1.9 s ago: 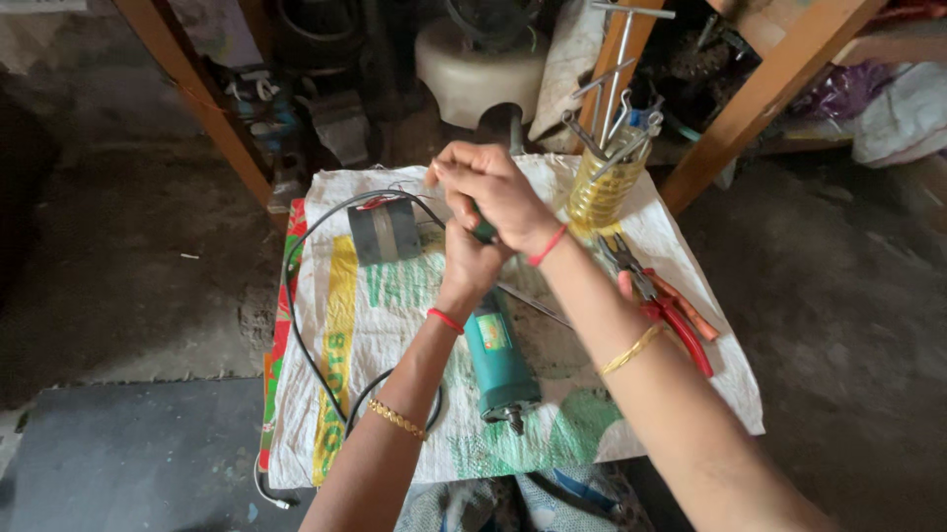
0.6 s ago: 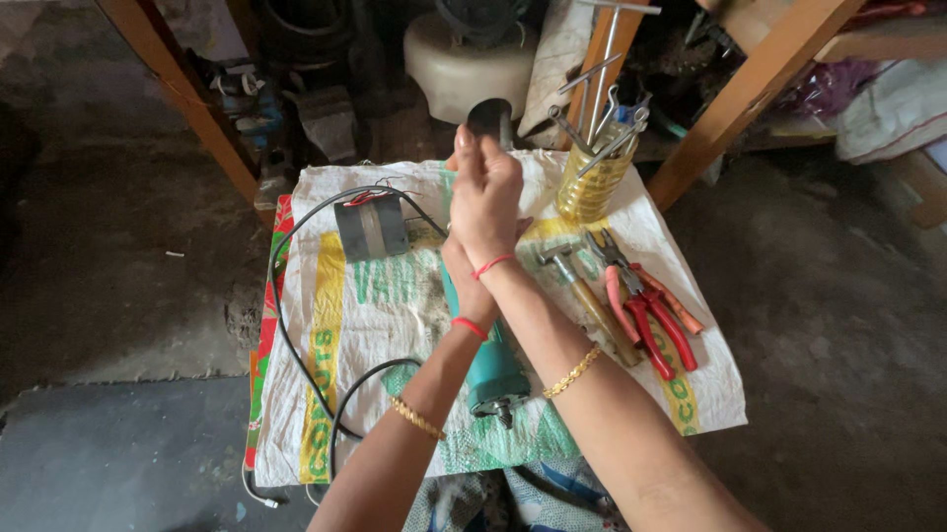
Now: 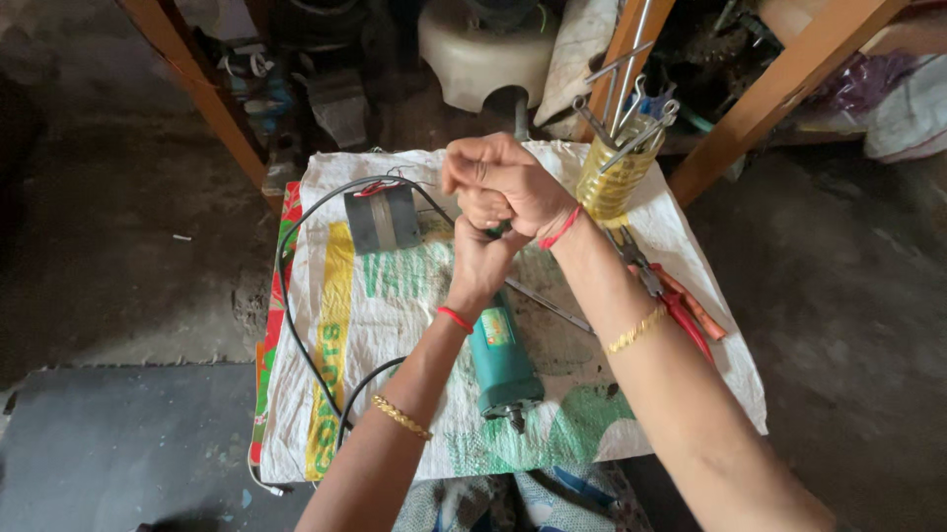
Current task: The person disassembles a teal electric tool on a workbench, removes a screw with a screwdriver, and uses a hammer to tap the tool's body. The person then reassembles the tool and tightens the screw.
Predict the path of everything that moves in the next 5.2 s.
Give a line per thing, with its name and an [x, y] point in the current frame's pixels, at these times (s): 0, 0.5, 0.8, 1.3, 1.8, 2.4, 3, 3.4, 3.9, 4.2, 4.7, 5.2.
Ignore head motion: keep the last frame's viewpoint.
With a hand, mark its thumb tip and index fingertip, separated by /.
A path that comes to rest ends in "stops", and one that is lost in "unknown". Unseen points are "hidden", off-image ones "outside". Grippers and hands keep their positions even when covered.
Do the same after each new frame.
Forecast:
teal electric grinder: [497, 346] [497, 346] [497, 346] [497, 346] [497, 346] [497, 346] [497, 346] [497, 346] [497, 346] [497, 346] [494, 329] [528, 326]
green-handled screwdriver: [494, 229] [495, 224] [494, 221] [493, 215] [496, 220] [491, 223] hidden hidden hidden hidden [576, 252] [580, 270]
left hand: [531, 227]/[520, 227] [527, 239]/[522, 224] [523, 250]/[529, 225] [533, 234]/[522, 210] [533, 241]/[534, 219] [529, 238]/[526, 190] [539, 228]/[527, 229] [534, 226]/[532, 215] [532, 226]/[531, 211] [532, 230]/[520, 221] [504, 311]/[460, 302] [531, 314]/[486, 307]
right hand: [455, 156]/[455, 191] [491, 124]/[480, 163] [515, 122]/[496, 157] [458, 145]/[450, 173] [481, 131]/[472, 156] [491, 126]/[479, 152] [496, 130]/[480, 154] [506, 123]/[488, 148] [504, 121]/[487, 147] [503, 123]/[486, 147] [590, 228]/[568, 239] [586, 235]/[553, 253]

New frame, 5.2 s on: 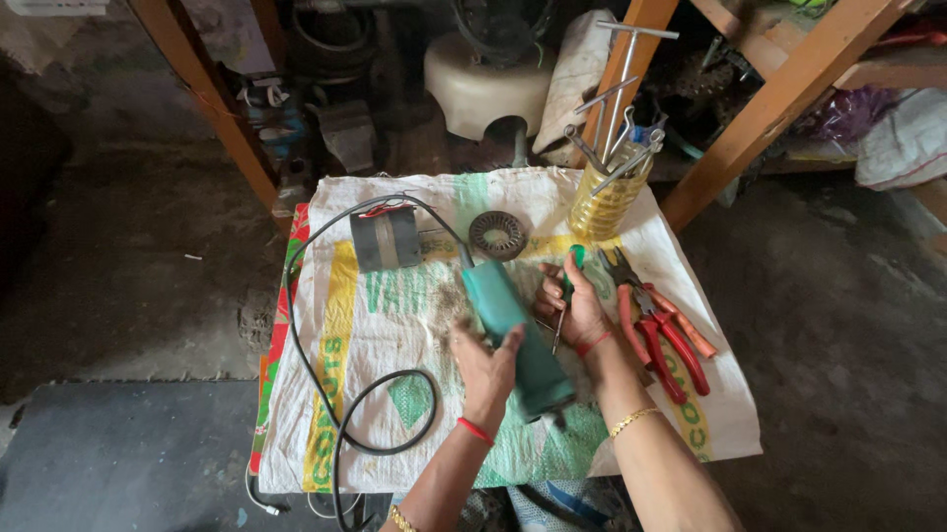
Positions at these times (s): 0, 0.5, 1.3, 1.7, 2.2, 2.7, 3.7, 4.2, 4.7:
teal electric grinder: [515, 338] [520, 347] [467, 343] [475, 336] [496, 338] [495, 329] [493, 329] [494, 328] [493, 341]
green-handled screwdriver: [568, 287] [565, 290] [522, 295] [498, 295] [570, 265] [502, 218] [490, 221] [490, 224] [517, 239]
left hand: [521, 328]/[478, 322] [548, 345]/[497, 339] [493, 338]/[429, 323] [509, 341]/[440, 310] [518, 322]/[455, 296] [502, 308]/[457, 286] [502, 308]/[455, 287] [501, 308]/[455, 287] [500, 290]/[478, 266]
right hand: [573, 253]/[543, 271] [566, 257]/[539, 274] [500, 319]/[510, 289] [499, 308]/[514, 298] [553, 259]/[553, 266] [494, 217]/[486, 212] [475, 224]/[471, 225] [470, 236]/[475, 229] [509, 237]/[502, 230]

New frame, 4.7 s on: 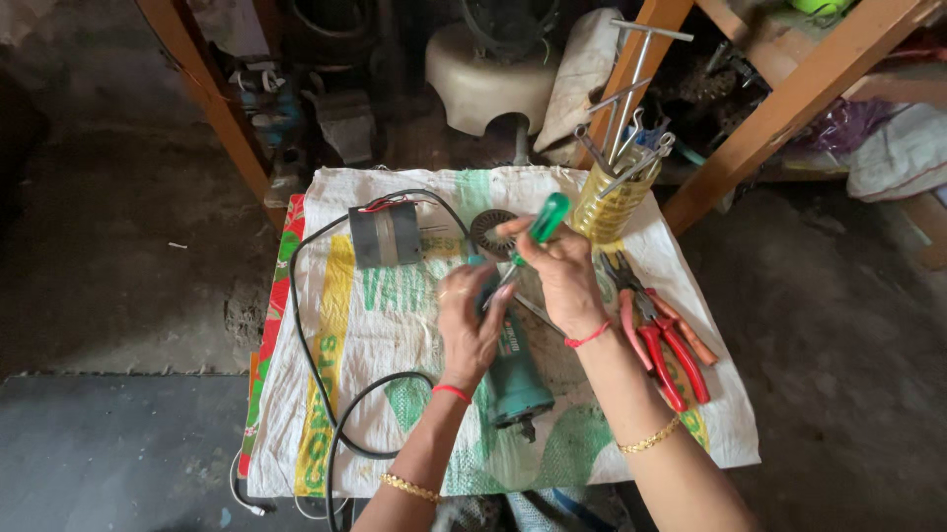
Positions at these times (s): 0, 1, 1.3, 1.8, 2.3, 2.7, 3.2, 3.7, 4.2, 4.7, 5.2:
green-handled screwdriver: [533, 241] [528, 306] [551, 340] [589, 252] [596, 218] [595, 212] [584, 232] [519, 248] [515, 249] [519, 250] [528, 250]
left hand: [512, 291]/[490, 266] [505, 234]/[517, 250] [484, 218]/[497, 233] [552, 260]/[559, 252] [556, 264]/[560, 255] [554, 263]/[557, 254] [540, 243]/[558, 229] [508, 227]/[528, 230] [498, 230]/[529, 228] [503, 230]/[520, 229] [511, 228]/[528, 230]
right hand: [524, 238]/[518, 230] [532, 321]/[537, 330] [558, 354]/[560, 356] [597, 242]/[613, 226] [608, 172]/[617, 156] [602, 169]/[604, 153] [569, 193]/[571, 174] [540, 276]/[558, 266] [554, 329]/[556, 338] [558, 325]/[557, 331] [553, 305]/[561, 310]

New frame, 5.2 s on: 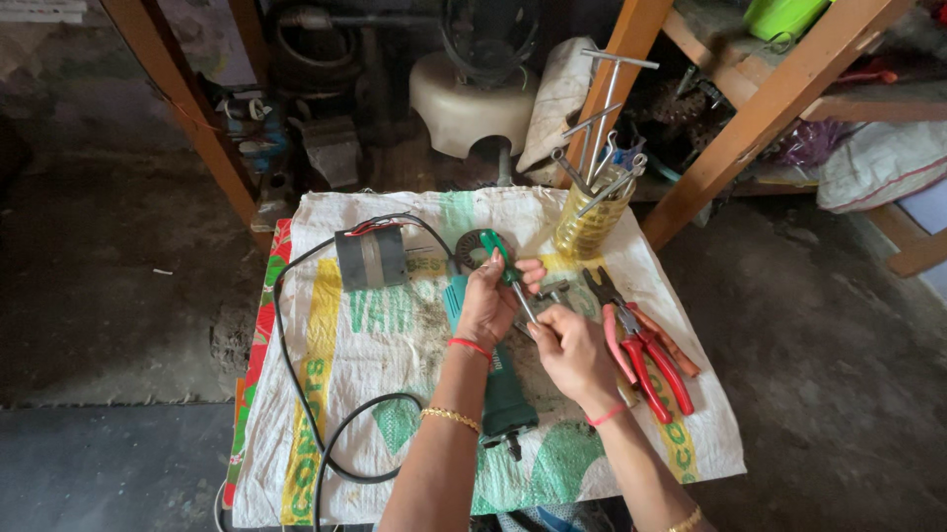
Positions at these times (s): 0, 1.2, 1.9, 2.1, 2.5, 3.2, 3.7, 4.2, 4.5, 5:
teal electric grinder: [493, 361] [493, 361] [493, 361] [493, 361] [493, 361] [493, 361] [493, 361] [493, 361] [514, 360] [463, 372]
green-handled screwdriver: [509, 272] [506, 262] [488, 225] [484, 234] [484, 243] [481, 253] [476, 246] [486, 239] [487, 243] [487, 248]
left hand: [493, 252]/[509, 253] [502, 250]/[520, 257] [482, 221]/[497, 230] [490, 234]/[504, 229] [493, 246]/[495, 233] [495, 254]/[488, 237] [508, 211]/[475, 203] [498, 196]/[488, 232] [478, 209]/[479, 242] [511, 229]/[496, 246]
right hand: [534, 325]/[542, 330] [527, 284]/[529, 288] [542, 312]/[535, 318] [537, 313]/[532, 322] [535, 313]/[532, 322] [533, 311]/[535, 325] [531, 313]/[534, 322] [529, 314]/[538, 333] [532, 313]/[542, 334] [518, 319]/[531, 333]

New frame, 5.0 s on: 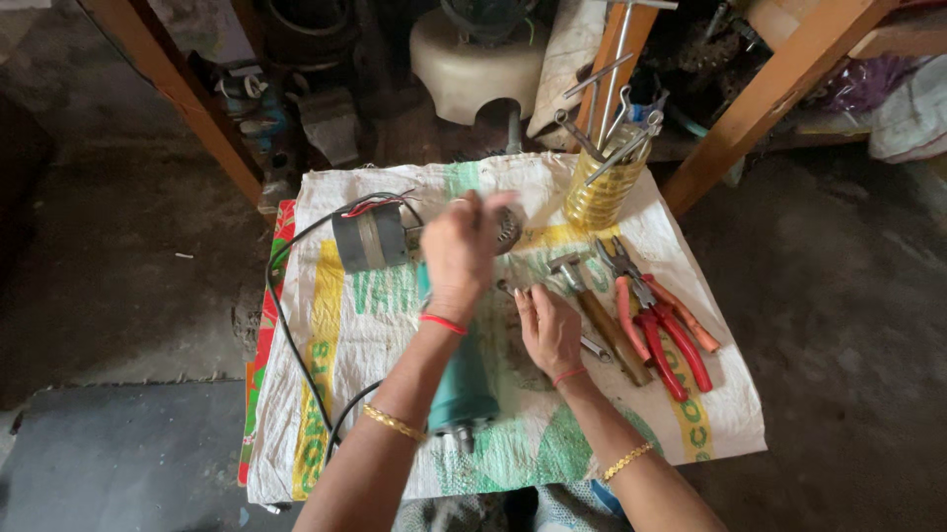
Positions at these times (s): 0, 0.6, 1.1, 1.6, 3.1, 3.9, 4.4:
teal electric grinder: [456, 352] [442, 348] [450, 344] [485, 334] [487, 323] stops
green-handled screwdriver: [469, 221] [470, 228] [535, 298] [561, 265] [483, 230] stops
left hand: [498, 197]/[485, 217] [490, 192]/[489, 235] [468, 344]/[410, 316] [523, 360]/[454, 319] [524, 342]/[456, 307] stops
right hand: [518, 292]/[532, 306] [484, 288]/[493, 236] [537, 290]/[544, 273] [568, 253]/[577, 225] [483, 220]/[483, 194] [480, 215]/[479, 198] [456, 221]/[475, 213]

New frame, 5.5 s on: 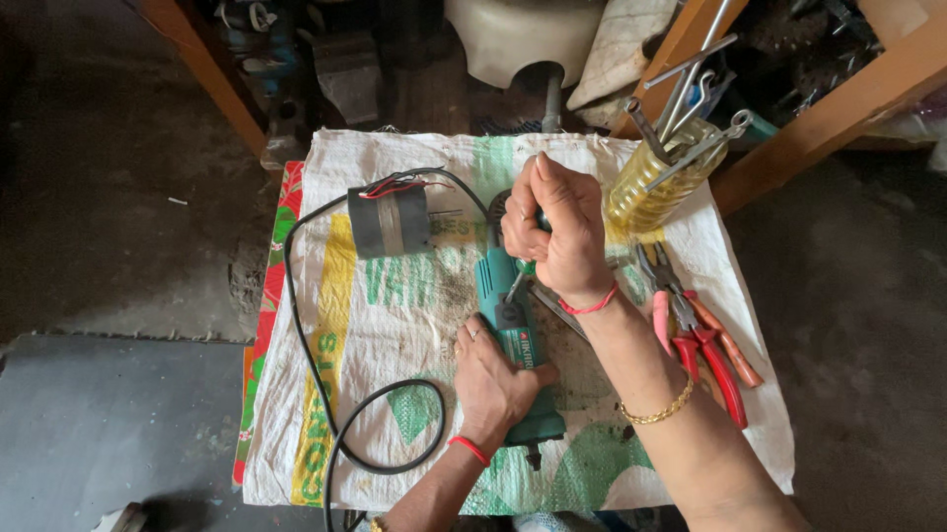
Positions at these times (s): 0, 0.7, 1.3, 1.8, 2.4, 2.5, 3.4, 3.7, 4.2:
green-handled screwdriver: [530, 260] [531, 274] [628, 313] [575, 315] [548, 320] stops
left hand: [552, 370]/[483, 323] [553, 369]/[484, 324] [543, 362]/[468, 290] [511, 332]/[479, 303] [483, 334]/[486, 317] [483, 334]/[486, 317] [492, 331]/[486, 314] [494, 333]/[486, 313] [543, 386]/[489, 328]
right hand: [548, 162]/[531, 216] [553, 158]/[532, 212] [637, 261]/[635, 258] [558, 302]/[578, 281] [527, 328]/[553, 293] [525, 326]/[553, 294] [512, 316]/[544, 312] [521, 318]/[545, 314] [621, 319]/[635, 306]

